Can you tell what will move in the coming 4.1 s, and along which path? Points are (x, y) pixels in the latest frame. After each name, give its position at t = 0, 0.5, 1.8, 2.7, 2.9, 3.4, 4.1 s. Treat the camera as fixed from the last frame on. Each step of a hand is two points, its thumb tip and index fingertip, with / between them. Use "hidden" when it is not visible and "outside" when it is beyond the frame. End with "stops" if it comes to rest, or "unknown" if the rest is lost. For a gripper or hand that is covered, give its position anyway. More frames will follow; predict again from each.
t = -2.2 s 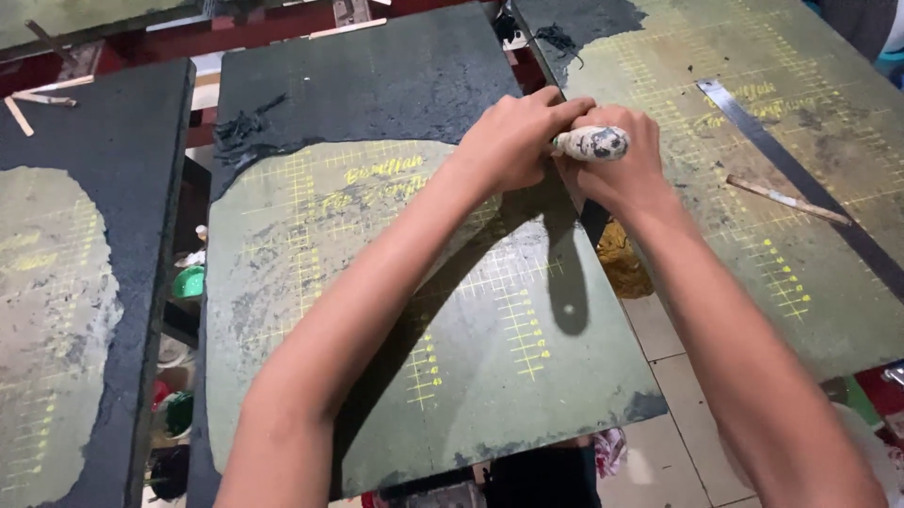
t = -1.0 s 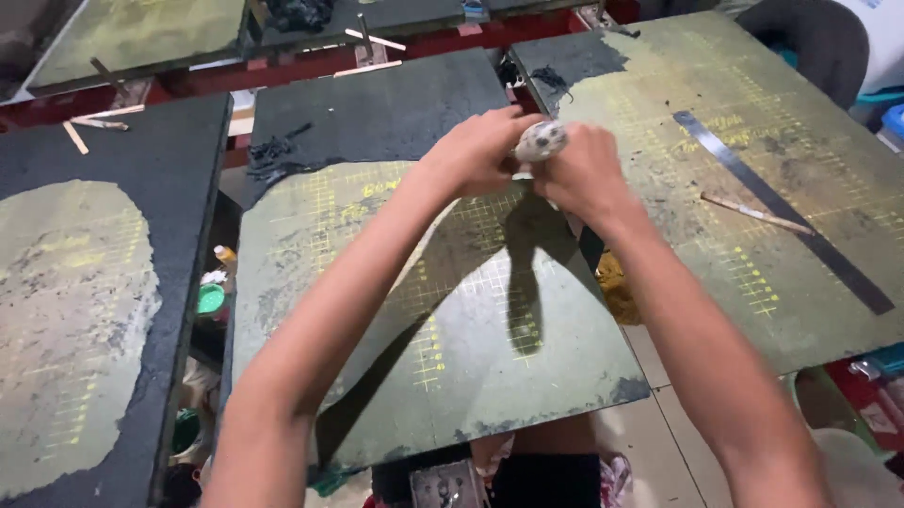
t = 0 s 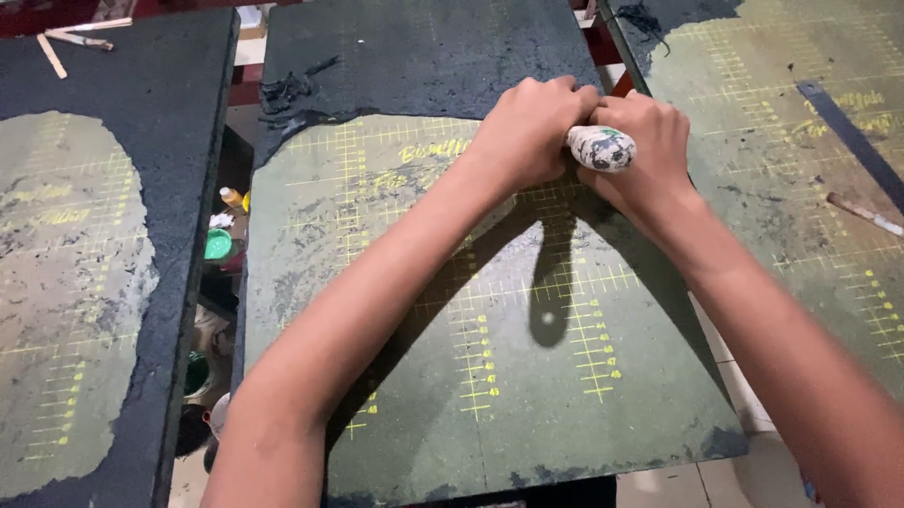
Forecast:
paint-stained scraper with white handle: (592, 145) (586, 138) (588, 162) (563, 143) (554, 147) (643, 41) (640, 142)
left hand: (564, 142)/(575, 118) (564, 138)/(576, 115) (549, 149)/(554, 142) (521, 137)/(523, 141) (536, 138)/(529, 129) (575, 70)/(577, 65) (588, 158)/(592, 136)
right hand: (590, 153)/(605, 151) (597, 154)/(599, 146) (587, 162)/(582, 147) (582, 143)/(583, 143) (570, 139)/(581, 141) (618, 83)/(635, 93) (639, 150)/(640, 155)

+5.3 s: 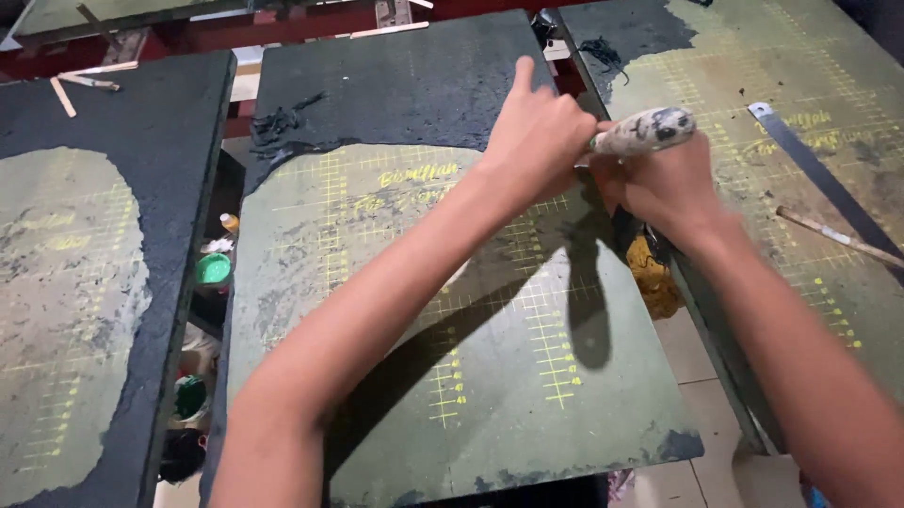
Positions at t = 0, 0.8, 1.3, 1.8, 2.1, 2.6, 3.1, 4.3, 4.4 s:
paint-stained scraper with white handle: (621, 138) (607, 174) (614, 172) (610, 167) (606, 160) (611, 122) (610, 161) (617, 147) (613, 134)
left hand: (565, 140)/(559, 159) (549, 166)/(554, 160) (547, 159)/(555, 156) (546, 159)/(552, 151) (549, 161)/(553, 153) (542, 140)/(551, 134) (555, 168)/(558, 153) (572, 154)/(575, 150) (562, 149)/(562, 150)
right hand: (599, 165)/(596, 159) (603, 186)/(598, 166) (604, 191)/(593, 161) (601, 177)/(590, 156) (599, 169)/(593, 155) (591, 147)/(606, 147) (605, 162)/(616, 166) (603, 155)/(611, 161) (609, 155)/(615, 148)

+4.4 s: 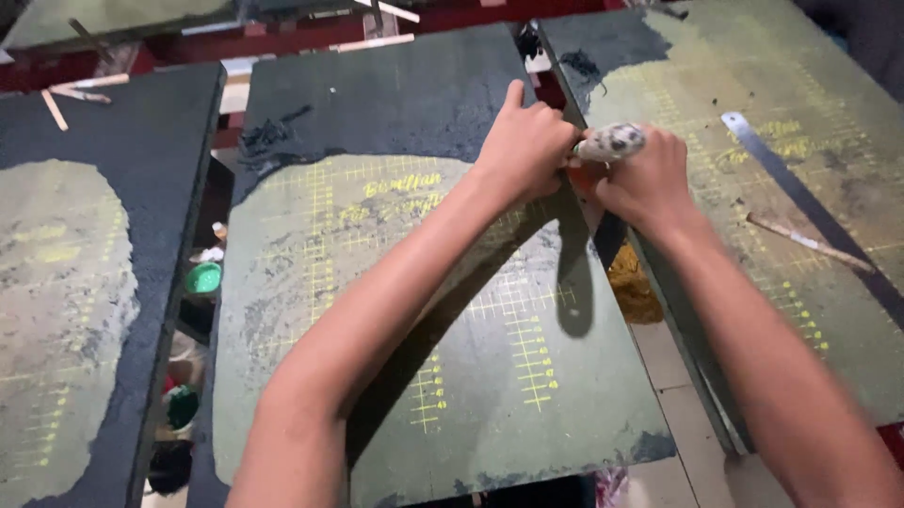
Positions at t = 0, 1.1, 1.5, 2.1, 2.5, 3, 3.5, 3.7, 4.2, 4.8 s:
paint-stained scraper with white handle: (593, 147) (597, 136) (586, 154) (591, 141) (577, 148) (577, 149) (581, 134) (567, 154) (577, 146) (526, 248)
left hand: (545, 161)/(545, 163) (557, 164)/(556, 147) (552, 173)/(563, 149) (551, 180)/(558, 156) (546, 177)/(554, 150) (545, 177)/(547, 153) (535, 150)/(537, 157) (541, 183)/(546, 156) (537, 168)/(544, 150) (423, 156)/(414, 149)
right hand: (590, 167)/(596, 160) (614, 174)/(621, 171) (597, 167)/(592, 158) (595, 168)/(609, 168) (593, 174)/(600, 165) (596, 179)/(606, 168) (594, 163)/(608, 169) (588, 176)/(599, 176) (591, 171)/(602, 173) (507, 208)/(495, 202)

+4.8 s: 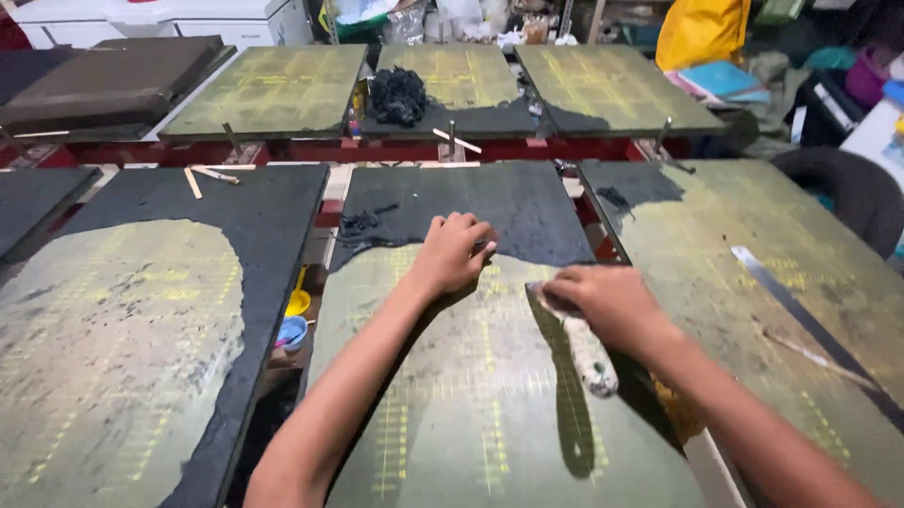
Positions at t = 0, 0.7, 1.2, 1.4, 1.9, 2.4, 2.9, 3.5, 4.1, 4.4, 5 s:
paint-stained scraper with white handle: (576, 333) (580, 265) (550, 288) (565, 290) (541, 283) (532, 292) (534, 234) (488, 266) (445, 273) (420, 262) (419, 264)
left hand: (492, 250)/(485, 244) (456, 217)/(454, 239) (473, 237)/(460, 255) (472, 239)/(459, 255) (474, 240)/(463, 255) (473, 238)/(462, 254) (403, 178)/(403, 220) (380, 178)/(386, 218) (348, 176)/(352, 211) (395, 218)/(382, 236) (390, 216)/(383, 238)
right hand: (562, 298)/(552, 292) (561, 263)/(548, 264) (543, 270)/(534, 261) (542, 265)/(533, 260) (536, 271)/(532, 261) (520, 272)/(518, 270) (520, 261)/(536, 262) (504, 262)/(485, 255) (443, 268)/(436, 261) (443, 258)/(435, 251) (428, 249)/(414, 247)

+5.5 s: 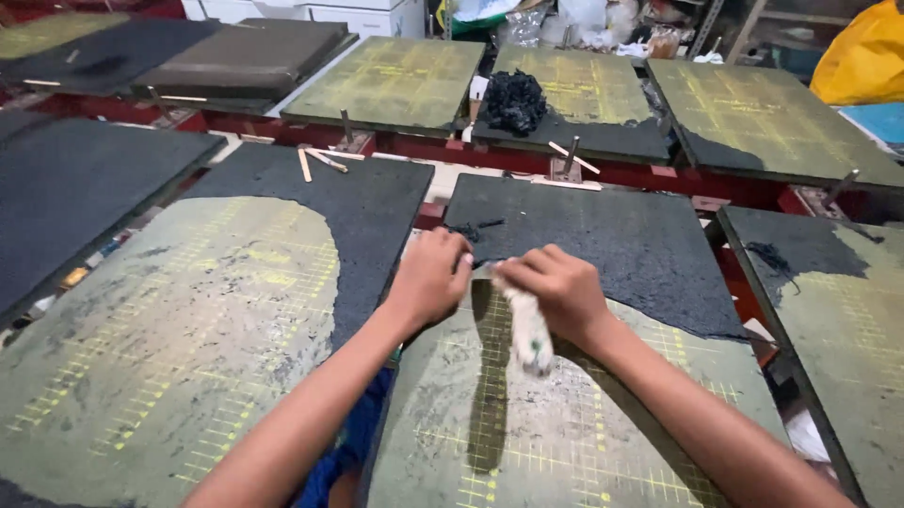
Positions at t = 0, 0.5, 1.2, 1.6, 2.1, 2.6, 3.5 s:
paint-stained scraper with white handle: (523, 313) (504, 287) (461, 317) (476, 330) (470, 324) (471, 311) (463, 316)
right hand: (503, 276)/(502, 278) (504, 277)/(503, 274) (486, 285)/(487, 282) (493, 275)/(484, 279) (491, 280)/(488, 278) (496, 277)/(494, 276) (492, 264)/(500, 273)

